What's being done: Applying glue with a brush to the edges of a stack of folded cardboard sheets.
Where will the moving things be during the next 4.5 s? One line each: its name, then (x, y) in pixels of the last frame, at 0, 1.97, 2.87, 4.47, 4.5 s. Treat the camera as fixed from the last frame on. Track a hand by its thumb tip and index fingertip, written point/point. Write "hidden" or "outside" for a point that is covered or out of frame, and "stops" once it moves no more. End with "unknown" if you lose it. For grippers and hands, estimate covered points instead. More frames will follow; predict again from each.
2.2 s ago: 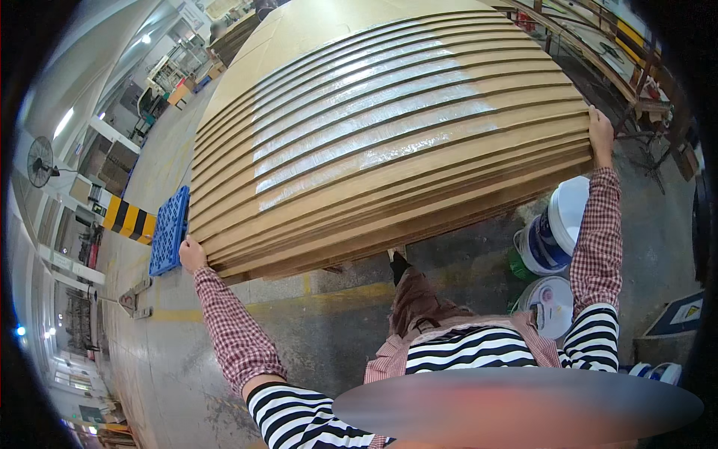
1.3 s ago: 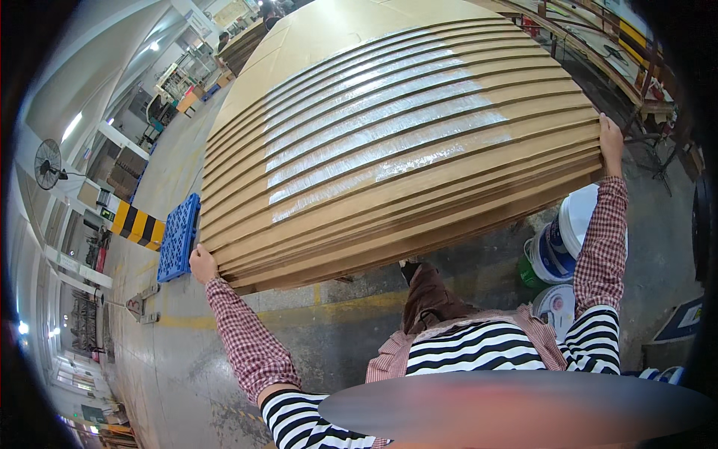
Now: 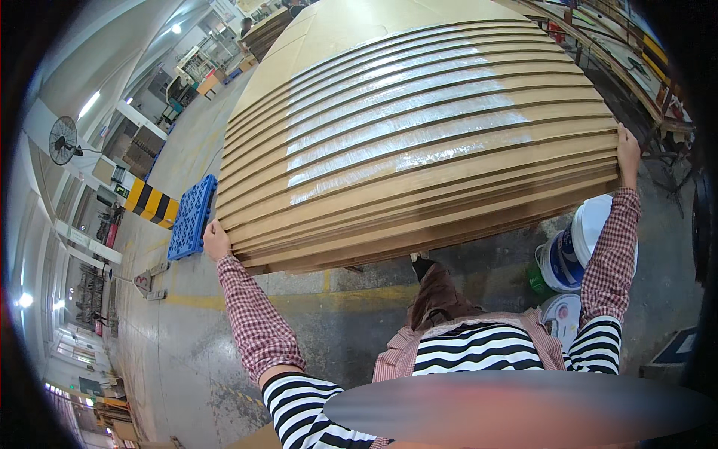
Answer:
fanned stack of folded cardboard sheets: (408, 126) (402, 130) (405, 125) (427, 123) (421, 126)
left hand: (215, 219)/(214, 222) (210, 227)/(215, 236) (213, 222)/(219, 232) (206, 226)/(213, 240) (205, 227)/(213, 243)
right hand: (621, 125)/(621, 126) (617, 125)/(620, 126) (623, 125)/(621, 128) (626, 134)/(633, 138) (624, 135)/(633, 138)

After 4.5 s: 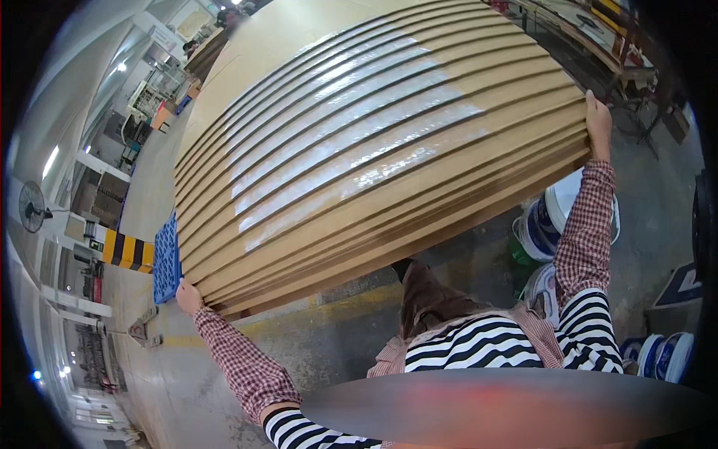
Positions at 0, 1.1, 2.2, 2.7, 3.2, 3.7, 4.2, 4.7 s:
fanned stack of folded cardboard sheets: (359, 137) (367, 123) stops
left hand: (180, 277)/(191, 289) (190, 266)/(171, 266) (186, 268)/(192, 275) stops
right hand: (587, 94)/(598, 96) (575, 87)/(590, 62) (574, 86)/(570, 76) stops

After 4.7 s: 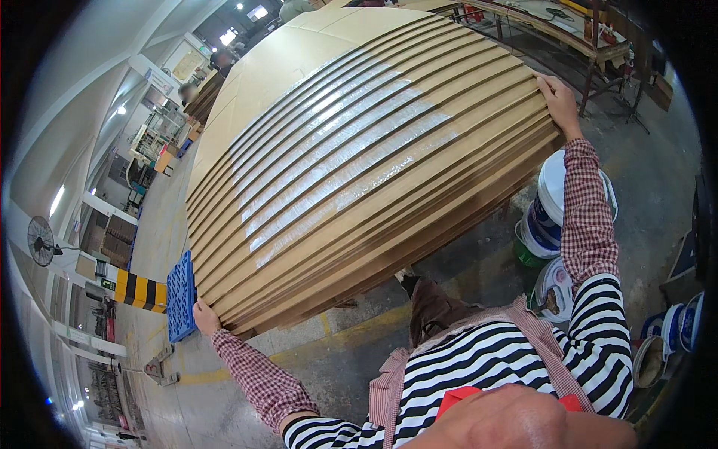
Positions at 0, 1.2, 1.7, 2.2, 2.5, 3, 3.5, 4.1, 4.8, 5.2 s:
fanned stack of folded cardboard sheets: (352, 145) (352, 144) (351, 144) (350, 145) (344, 147) (343, 151) (347, 148) (340, 154) stops
right hand: (541, 79)/(537, 73) (542, 79)/(539, 74) (542, 78)/(539, 75) (542, 79)/(538, 74) (542, 79)/(539, 73) (544, 76)/(543, 57) unknown

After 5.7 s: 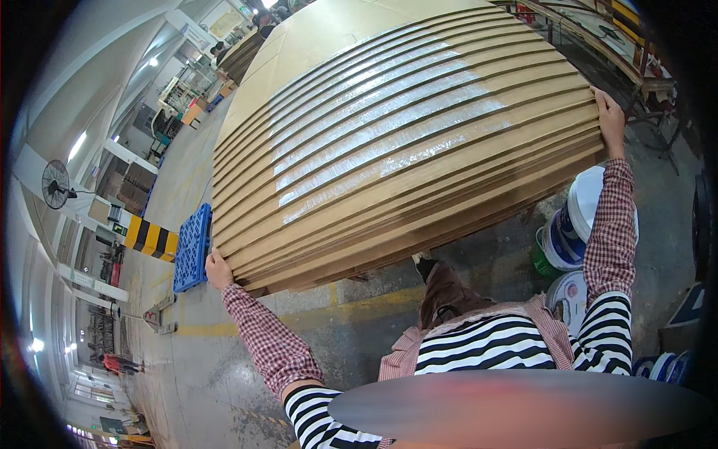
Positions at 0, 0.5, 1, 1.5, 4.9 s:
fanned stack of folded cardboard sheets: (389, 121) (388, 124) (385, 129) (381, 131) (344, 152)
right hand: (598, 92)/(595, 88) (598, 92)/(594, 88) (598, 91)/(595, 87) (598, 92)/(595, 88) (592, 80)/(589, 66)

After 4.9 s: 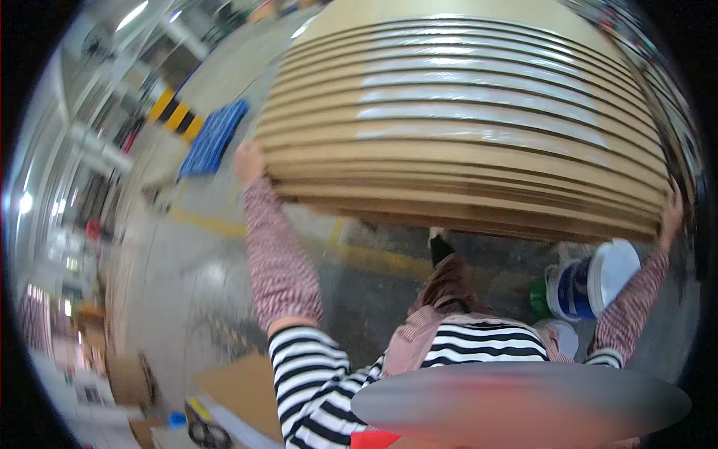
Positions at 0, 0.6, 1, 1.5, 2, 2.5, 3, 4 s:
fanned stack of folded cardboard sheets: (466, 110) (494, 110) (512, 113) (527, 126) (533, 123) (526, 112) (531, 105) (540, 114)
left hand: (255, 143)/(253, 143) (250, 142)/(252, 148) (258, 134)/(254, 143) (272, 134)/(261, 147) (248, 137)/(248, 146) (258, 131)/(253, 142) (262, 127)/(259, 139) (264, 121)/(264, 140)
right hand: (669, 189)/(672, 177) (666, 194)/(669, 191) (667, 193)/(665, 199) (665, 186)/(670, 195) (673, 193)/(670, 201) (660, 177)/(658, 181) (665, 175)/(663, 182) (669, 187)/(662, 195)

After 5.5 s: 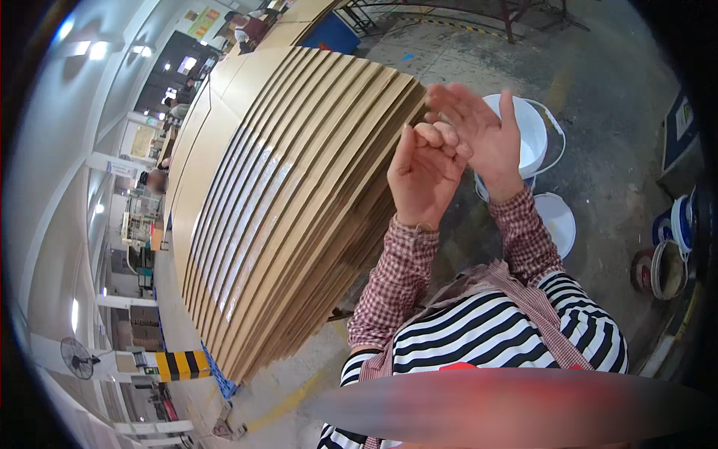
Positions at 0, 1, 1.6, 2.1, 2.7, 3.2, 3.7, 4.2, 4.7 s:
fanned stack of folded cardboard sheets: (265, 191) (223, 268) (211, 264) (237, 250) (235, 245) (228, 245) (223, 254) (224, 266) (219, 261)
left hand: (404, 137)/(433, 142) (210, 362)/(208, 361) (210, 351)/(216, 359) (208, 349)/(222, 355) (209, 346)/(218, 353) (208, 349)/(217, 354) stops
right hand: (508, 90)/(455, 89) (401, 35)/(404, 33) (390, 41)/(414, 40) (400, 39)/(426, 38) (391, 35)/(403, 30) (382, 44)/(396, 45) (383, 36)/(401, 39) (402, 33)/(414, 31) (376, 40)/(386, 26)

